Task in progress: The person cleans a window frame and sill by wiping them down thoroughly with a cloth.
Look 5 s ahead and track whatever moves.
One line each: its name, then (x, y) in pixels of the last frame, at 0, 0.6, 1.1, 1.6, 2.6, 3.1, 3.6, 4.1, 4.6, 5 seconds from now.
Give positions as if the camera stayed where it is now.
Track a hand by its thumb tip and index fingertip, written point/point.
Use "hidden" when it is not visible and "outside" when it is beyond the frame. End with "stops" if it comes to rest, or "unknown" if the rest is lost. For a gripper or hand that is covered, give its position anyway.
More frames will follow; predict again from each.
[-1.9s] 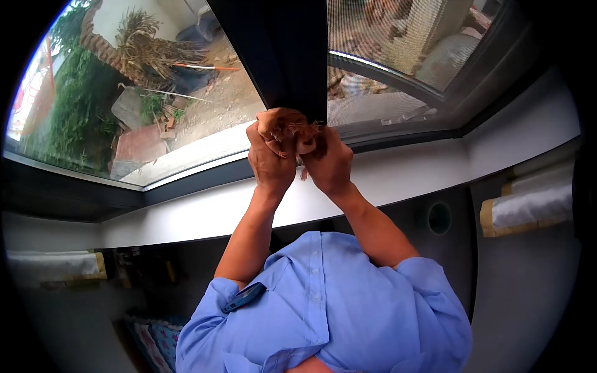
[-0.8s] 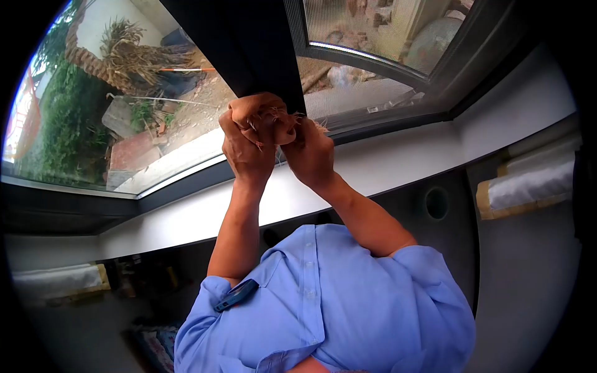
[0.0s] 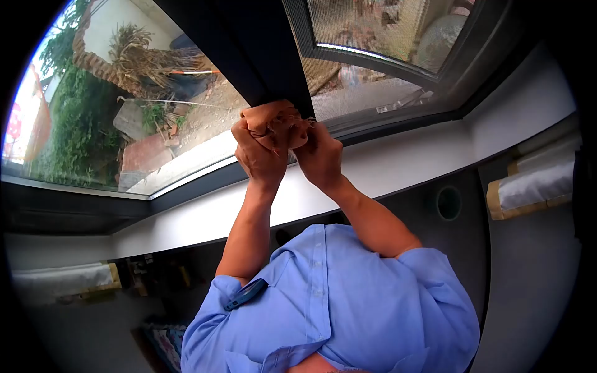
orange cloth: (277, 123) (284, 80) (284, 71) (273, 49) (268, 65) (276, 91) (293, 122) (294, 132) (281, 104) outside
left hand: (285, 112)/(254, 110) (306, 72)/(239, 53) (289, 62)/(255, 46) (288, 42)/(234, 10) (279, 57)/(240, 41) (279, 84)/(247, 76) (290, 114)/(271, 105) (291, 130)/(275, 123) (284, 99)/(246, 86) outside
right hand: (289, 129)/(302, 124) (288, 99)/(303, 89) (286, 99)/(304, 93) (274, 88)/(287, 71) (275, 105)/(285, 99) (279, 117)/(289, 111) (292, 137)/(301, 132) (296, 140)/(300, 134) (286, 120)/(296, 109) (235, 15)/(255, 6)

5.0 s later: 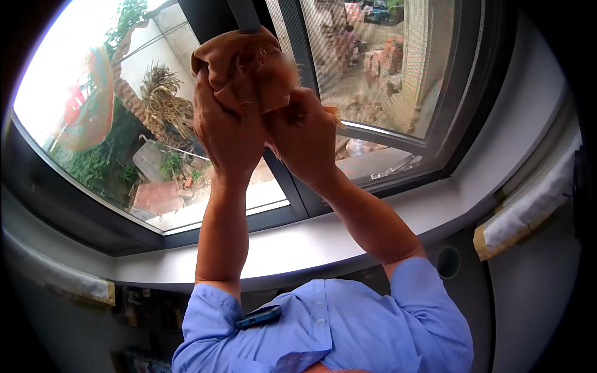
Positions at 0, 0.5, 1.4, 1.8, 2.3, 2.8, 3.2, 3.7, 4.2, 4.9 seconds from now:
orange cloth: (250, 71) (241, 35) (269, 126) (289, 175) (300, 199) (250, 208) (221, 225) (167, 237) (235, 222) (197, 234)
left hand: (252, 74)/(215, 63) (219, 16)/(199, 0) (260, 127)/(239, 115) (288, 176)/(272, 167) (293, 205)/(281, 194) (249, 215)/(241, 207) (212, 229)/(209, 223) (161, 243)/(158, 238) (240, 226)/(230, 218) (191, 233)/(189, 238)
right hand: (269, 105)/(280, 99) (252, 53)/(258, 56) (276, 158)/(289, 155) (292, 180)/(307, 167) (294, 207)/(303, 194) (256, 217)/(260, 208) (222, 231)/(222, 226) (176, 244)/(172, 241) (250, 220)/(247, 214) (199, 239)/(194, 229)

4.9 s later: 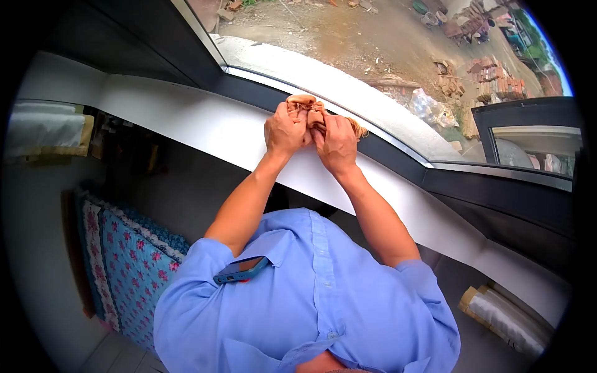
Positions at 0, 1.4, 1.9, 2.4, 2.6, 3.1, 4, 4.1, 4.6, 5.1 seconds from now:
orange cloth: (308, 113) (461, 205) (440, 186) (512, 208) (553, 224) (522, 206) (522, 222) (533, 229) (550, 238) (498, 204)
left hand: (296, 104)/(282, 105) (465, 202)/(466, 184) (434, 182)/(436, 176) (513, 224)/(517, 202) (558, 241)/(570, 220) (511, 218)/(527, 204) (529, 232)/(540, 215) (542, 235)/(554, 218) (558, 249)/(568, 242) (499, 218)/(508, 210)
right hand: (308, 124)/(314, 107) (461, 216)/(476, 219) (444, 200)/(455, 201) (504, 219)/(512, 226) (548, 228)/(549, 234) (506, 215)/(513, 224) (504, 223)/(512, 226) (520, 229)/(528, 232) (535, 234)/(536, 236) (479, 205)/(487, 208)

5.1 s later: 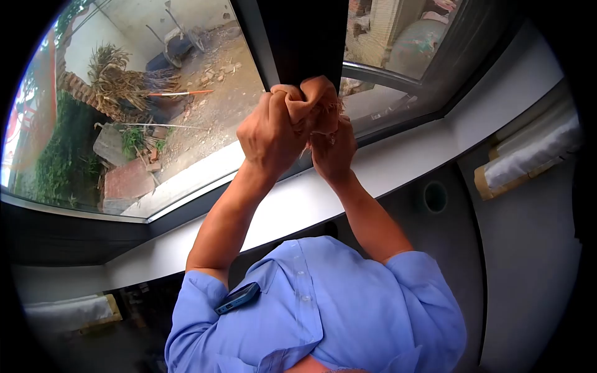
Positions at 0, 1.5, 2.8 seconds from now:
orange cloth: (312, 106) (183, 204) (312, 144)
left hand: (318, 115)/(299, 103) (181, 206)/(177, 211) (307, 153)/(302, 134)
right hand: (312, 129)/(328, 118) (197, 200)/(195, 198) (319, 139)/(332, 136)

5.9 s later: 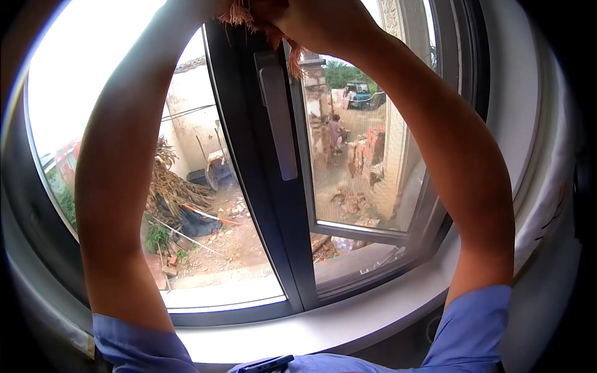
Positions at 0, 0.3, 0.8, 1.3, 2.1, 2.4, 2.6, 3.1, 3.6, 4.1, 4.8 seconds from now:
orange cloth: (261, 19) (291, 107) (280, 216) (300, 230) (291, 296) (270, 300) (236, 304) (164, 309) (249, 302) (246, 303) (225, 307)
left hand: outside (301, 32)/(321, 22) (281, 176)/(281, 154) (293, 228)/(283, 218) (284, 298)/(278, 291) (260, 301)/(259, 296) (225, 308)/(223, 303) (159, 310)/(155, 306) (243, 301)/(239, 303) (238, 303)/(234, 304) (217, 309)/(212, 308)
right hand: outside (275, 97)/(277, 69) (291, 215)/(288, 204) (298, 256)/(303, 244) (298, 299)/(303, 290) (277, 308)/(276, 296) (246, 312)/(243, 303) (179, 319)/(173, 309) (258, 308)/(262, 303) (250, 310)/(254, 306) (234, 315)/(235, 309)

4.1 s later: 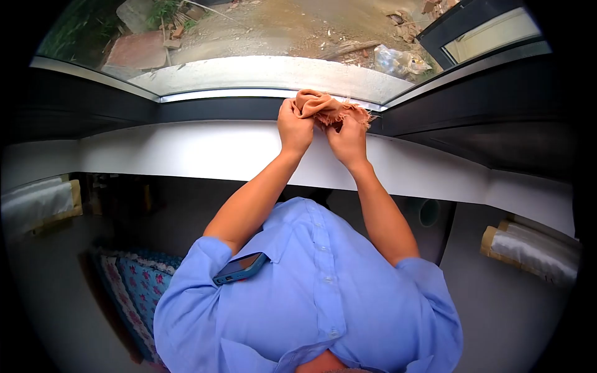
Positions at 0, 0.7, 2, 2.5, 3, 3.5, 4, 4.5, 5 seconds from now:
orange cloth: (325, 108) (285, 107) (506, 118) hidden (428, 134) (458, 122) (533, 107) (523, 117) (495, 133)
left hand: (313, 105)/(304, 105) (271, 108)/(263, 104) (492, 121)/(504, 98) unknown
right hand: (328, 121)/(332, 116) (297, 122)/(301, 111) (492, 148)/(517, 144) (551, 129)/(568, 139) (435, 136)/(447, 137) (460, 133)/(478, 137) (519, 122)/(538, 134) (516, 124)/(531, 129) (494, 126)/(512, 126)

